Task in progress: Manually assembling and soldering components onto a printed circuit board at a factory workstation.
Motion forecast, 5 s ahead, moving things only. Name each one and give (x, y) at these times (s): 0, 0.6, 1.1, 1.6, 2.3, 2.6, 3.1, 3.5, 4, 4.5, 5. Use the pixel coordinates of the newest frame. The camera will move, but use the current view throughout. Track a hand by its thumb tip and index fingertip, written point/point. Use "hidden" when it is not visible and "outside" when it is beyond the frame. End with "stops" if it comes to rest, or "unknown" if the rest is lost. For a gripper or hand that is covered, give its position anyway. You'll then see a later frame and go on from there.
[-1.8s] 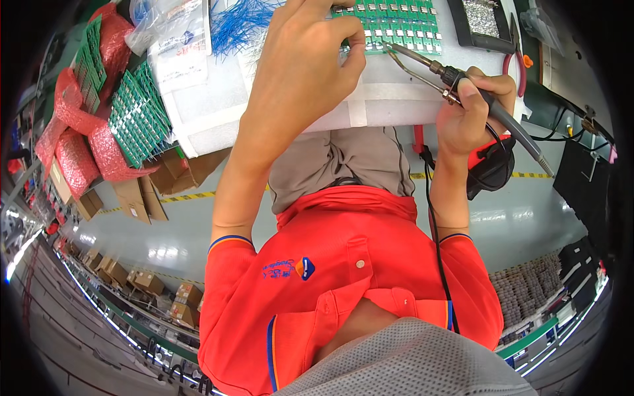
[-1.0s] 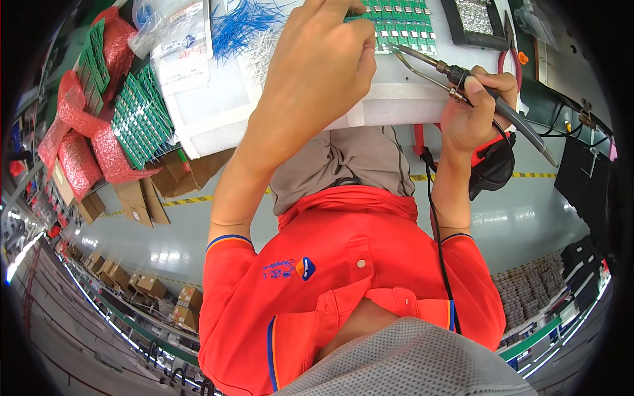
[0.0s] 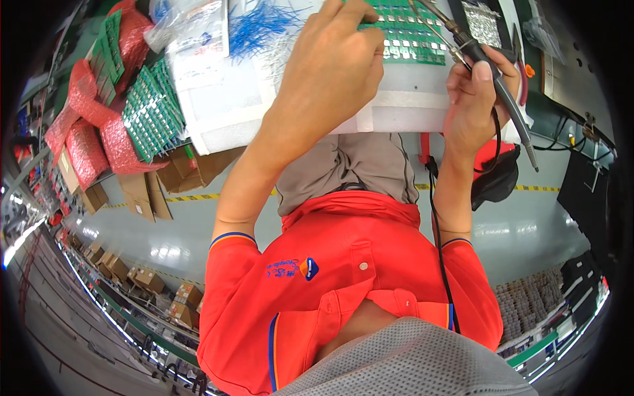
soldering iron with solder feed tube: (485, 65) (482, 66) (484, 68) (484, 72) (465, 62) (463, 61) (462, 61) (491, 83) (488, 109) (487, 105) (501, 93)
small bunch of short blue wires: hidden (246, 22) (248, 14) (294, 23) (412, 66) (411, 69) (412, 63) (392, 62) (398, 55) (397, 55) (393, 57)
left hand: (381, 48)/(377, 45) (245, 25)/(237, 23) (244, 16)/(238, 16) (285, 27)/(286, 20) (399, 66)/(406, 56) (400, 73)/(397, 64) (399, 68)/(396, 62) (377, 66)/(377, 57) (390, 57)/(387, 54) (387, 57)/(385, 53) (384, 57)/(381, 55)
right hand: (486, 65)/(486, 51) (484, 70)/(487, 55) (486, 72)/(488, 56) (491, 74)/(491, 57) (422, 70)/(457, 40) (420, 72)/(455, 40) (418, 74)/(451, 38) (473, 74)/(488, 61) (485, 102)/(495, 98) (480, 98)/(491, 93) (498, 83)/(512, 86)

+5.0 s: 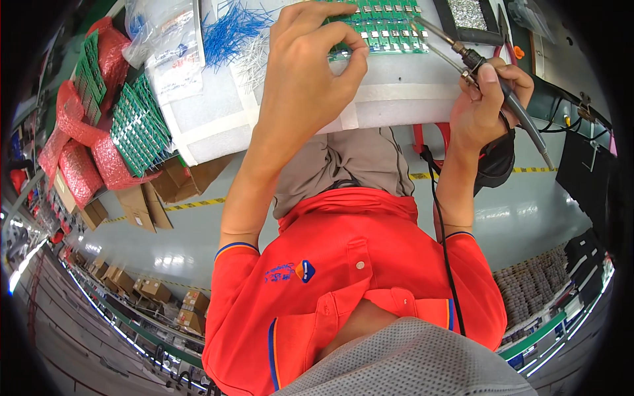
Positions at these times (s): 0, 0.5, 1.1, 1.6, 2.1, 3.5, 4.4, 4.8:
soldering iron with solder feed tube: (490, 77) (484, 92) (486, 91) (484, 90) (489, 96) (518, 87) (498, 102) (498, 102)
small bunch of short blue wires: (371, 49) (390, 49) (390, 48) (385, 46) (401, 49) (390, 39) hidden hidden
left hand: (362, 50)/(359, 48) (378, 48)/(376, 46) (378, 49)/(375, 47) (374, 47)/(369, 44) (389, 47)/(385, 44) (379, 41)/(373, 37) (400, 40)/(399, 32) (398, 40)/(398, 32)
right hand: (486, 67)/(501, 69) (477, 78)/(492, 81) (478, 77)/(493, 80) (478, 76)/(493, 79) (486, 84)/(498, 86) (531, 93)/(518, 67) (481, 80)/(491, 85) (481, 80)/(492, 84)

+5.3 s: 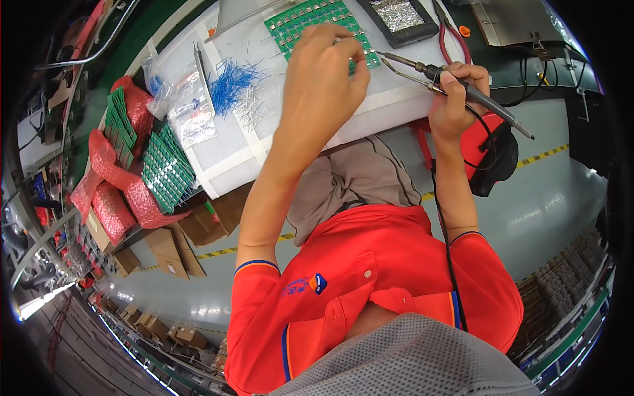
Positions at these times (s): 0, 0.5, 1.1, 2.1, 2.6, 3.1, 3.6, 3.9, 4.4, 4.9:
soldering iron with solder feed tube: (458, 86) (454, 88) (458, 85) (458, 70) stops
left hand: (355, 63)/(353, 58) (364, 62)/(363, 57) (362, 61)/(362, 55) (312, 73)/(311, 69) (333, 67)/(321, 60) (330, 63)/(321, 59) (234, 103)/(229, 101) (238, 113)/(234, 112) (246, 121)/(244, 120) (243, 123)/(238, 119)
right hand: (446, 74)/(455, 75) (440, 77)/(450, 76) (448, 73)/(456, 72) (460, 63)/(466, 66) stops

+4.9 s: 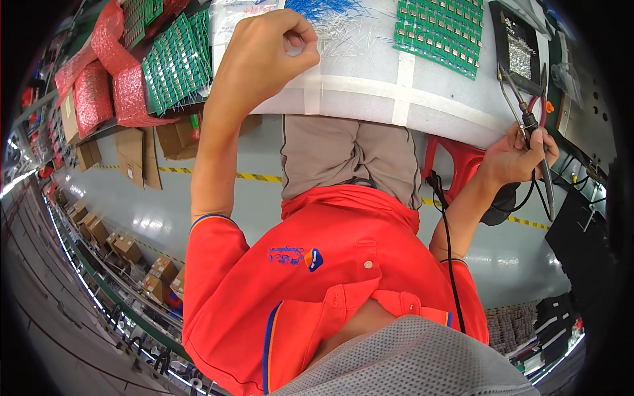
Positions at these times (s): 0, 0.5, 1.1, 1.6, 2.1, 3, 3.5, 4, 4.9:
soldering iron with solder feed tube: (534, 132) (534, 131) (488, 77) (484, 73) (487, 74) (490, 86) (482, 101) (478, 97) (491, 110)
small bunch of short white wires: (321, 47) (324, 36) (397, 40) (435, 61) (443, 64) (392, 43) (389, 42) (394, 44) (403, 48)
left hand: (312, 46)/(308, 39) (316, 39)/(325, 24) (389, 38)/(391, 24) (426, 56)/(426, 44) (432, 62)/(434, 51) (383, 41)/(380, 36) (379, 39)/(376, 35) unknown
right hand: (541, 133)/(541, 135) (541, 131)/(543, 135) (467, 73)/(482, 57) (440, 69)/(473, 49) (445, 72)/(481, 53) (472, 76)/(487, 69) (464, 88)/(482, 85) (458, 81)/(475, 81) (475, 96)/(491, 95)

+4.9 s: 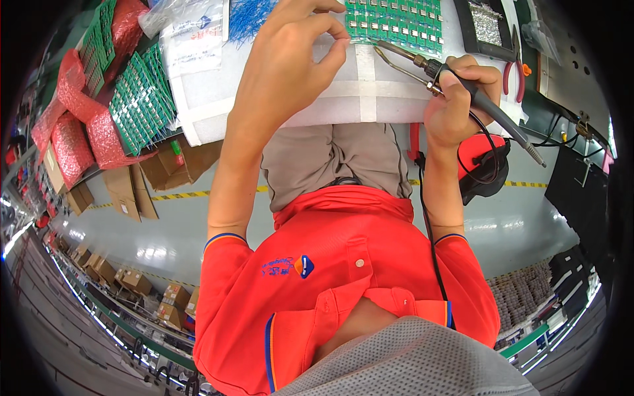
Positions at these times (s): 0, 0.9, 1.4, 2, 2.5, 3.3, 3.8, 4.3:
soldering iron with solder feed tube: (464, 87) (466, 86) (466, 78) (453, 57) (448, 63) (471, 93) stops
small bunch of short white wires: (357, 42) (357, 40) (352, 38) (403, 60) (405, 69) (364, 43) (361, 40) (361, 39)
left hand: (347, 39)/(343, 34) (347, 38)/(341, 34) (336, 42)/(332, 36) (392, 64)/(390, 58) (392, 69)/(389, 67) (351, 40)/(348, 38) (347, 39)/(342, 37) (346, 38)/(343, 37)
right hand: (445, 75)/(461, 72) (447, 74)/(464, 70) (454, 69)/(467, 61) (413, 63)/(445, 34) (412, 73)/(438, 43) (452, 77)/(470, 78) (438, 67)/(459, 70) (447, 73)/(466, 75)

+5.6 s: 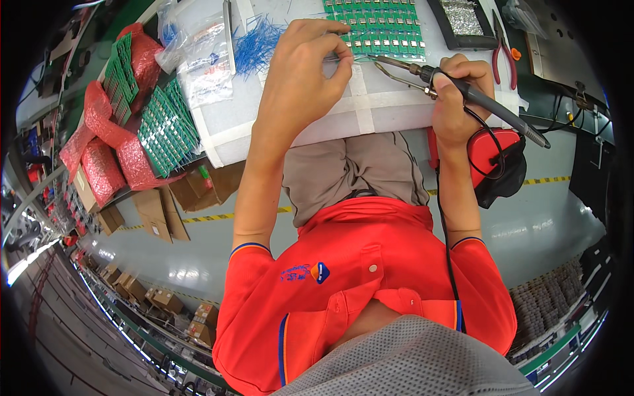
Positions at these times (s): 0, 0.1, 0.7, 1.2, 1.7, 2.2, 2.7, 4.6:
soldering iron with solder feed tube: (458, 87) (461, 89) (471, 92) (465, 89) (465, 89) (469, 91) (477, 95) (473, 96)
small bunch of short white wires: (359, 58) (359, 58) (371, 61) (371, 59) (371, 58) (370, 58) (384, 58) (382, 57)
left hand: (346, 57)/(341, 56) (347, 57)/(341, 56) (358, 58)/(353, 55) (363, 56)/(359, 52) (363, 58)/(358, 55) (365, 53)/(359, 49) (372, 56)/(365, 53) (369, 56)/(364, 55)
right hand: (436, 74)/(453, 74) (441, 76)/(457, 77) (457, 76)/(465, 78) (449, 67)/(460, 73) (448, 73)/(458, 75) (451, 73)/(462, 77) (463, 77)/(472, 81) (458, 78)/(470, 84)

